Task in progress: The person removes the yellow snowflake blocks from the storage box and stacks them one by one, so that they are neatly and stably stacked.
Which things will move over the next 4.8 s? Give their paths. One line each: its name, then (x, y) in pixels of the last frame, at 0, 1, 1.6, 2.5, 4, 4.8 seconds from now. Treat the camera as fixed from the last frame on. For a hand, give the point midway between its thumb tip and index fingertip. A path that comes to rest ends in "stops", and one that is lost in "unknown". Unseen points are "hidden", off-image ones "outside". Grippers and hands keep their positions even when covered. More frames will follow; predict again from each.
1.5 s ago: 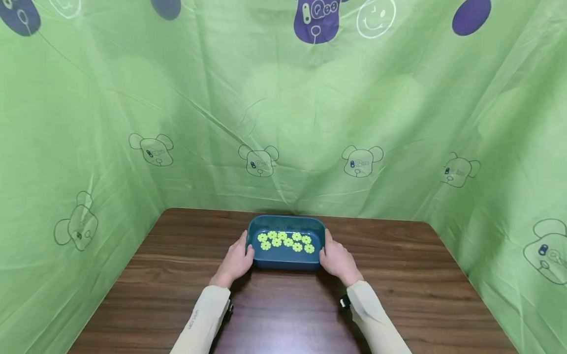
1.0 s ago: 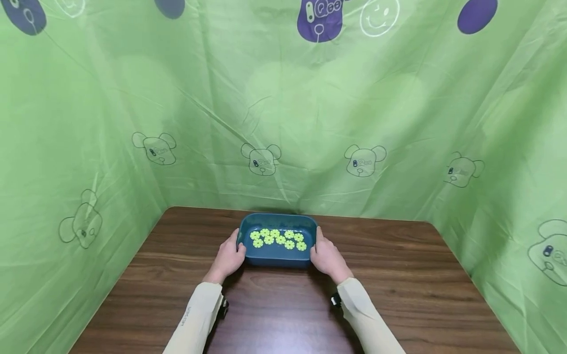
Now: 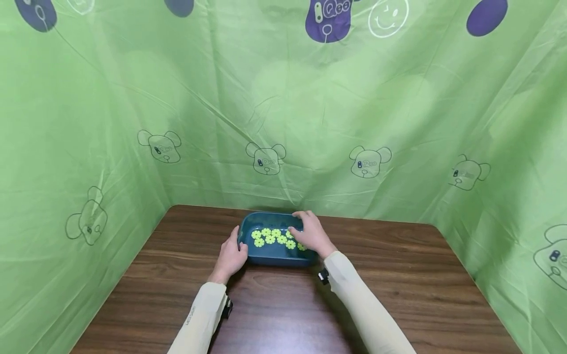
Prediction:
yellow snowflake block: (282, 239) (280, 236) (281, 237) (281, 236) (357, 241) (352, 246)
right hand: (290, 223) (283, 240) (282, 241) (281, 237) (357, 240) (352, 246)

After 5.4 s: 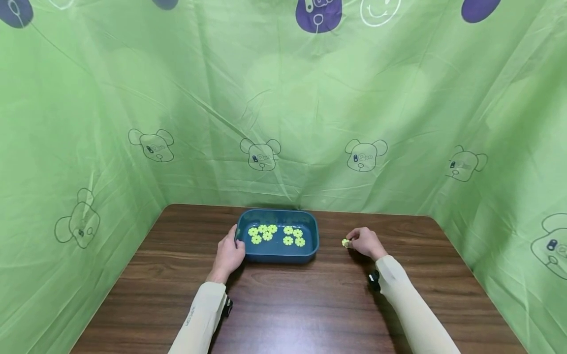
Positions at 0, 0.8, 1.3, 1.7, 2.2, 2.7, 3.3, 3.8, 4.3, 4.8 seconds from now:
right hand: (346, 244) (346, 244) (346, 243) (344, 236) (318, 216) (291, 213) (284, 235) (289, 244) stops

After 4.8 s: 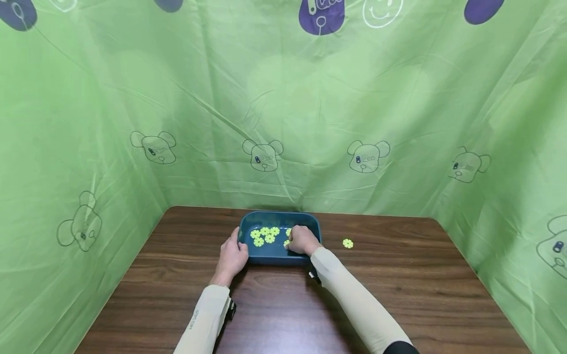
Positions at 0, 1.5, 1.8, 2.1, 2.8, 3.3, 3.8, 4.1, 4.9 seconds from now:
yellow snowflake block: (287, 244) (291, 229) (318, 214) (337, 220) (347, 237) (346, 242) stops
right hand: (288, 247) (289, 230) (318, 214) (337, 218) (347, 235) (347, 239) stops

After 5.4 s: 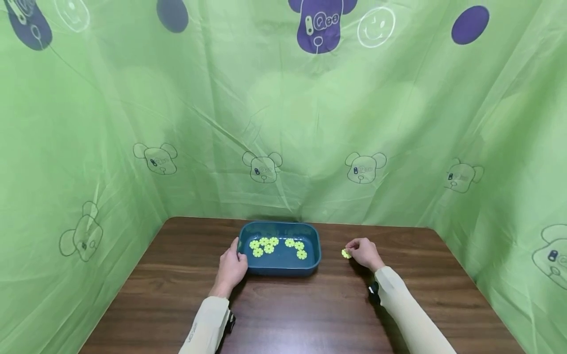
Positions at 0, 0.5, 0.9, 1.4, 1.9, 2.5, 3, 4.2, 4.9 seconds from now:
right hand: (347, 254) (347, 254) (347, 254) (337, 240) (300, 227) (270, 241) (266, 250) (267, 253) (273, 254)

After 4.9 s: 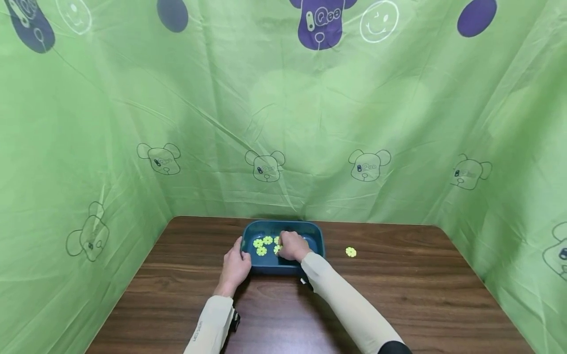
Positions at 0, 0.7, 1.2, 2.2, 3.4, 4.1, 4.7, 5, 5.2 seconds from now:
yellow snowflake block: (278, 250) (287, 240) (309, 221) (350, 242) (351, 250) stops
right hand: (276, 253) (285, 240) (309, 221) (352, 241) (352, 250) stops

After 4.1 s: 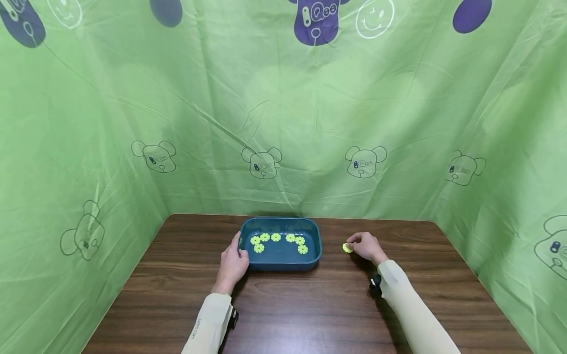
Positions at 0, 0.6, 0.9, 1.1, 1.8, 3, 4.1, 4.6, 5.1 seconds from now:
right hand: (348, 247) (348, 248) (348, 248) (348, 248) (347, 248) (298, 222) (271, 239) (273, 245) (274, 246)

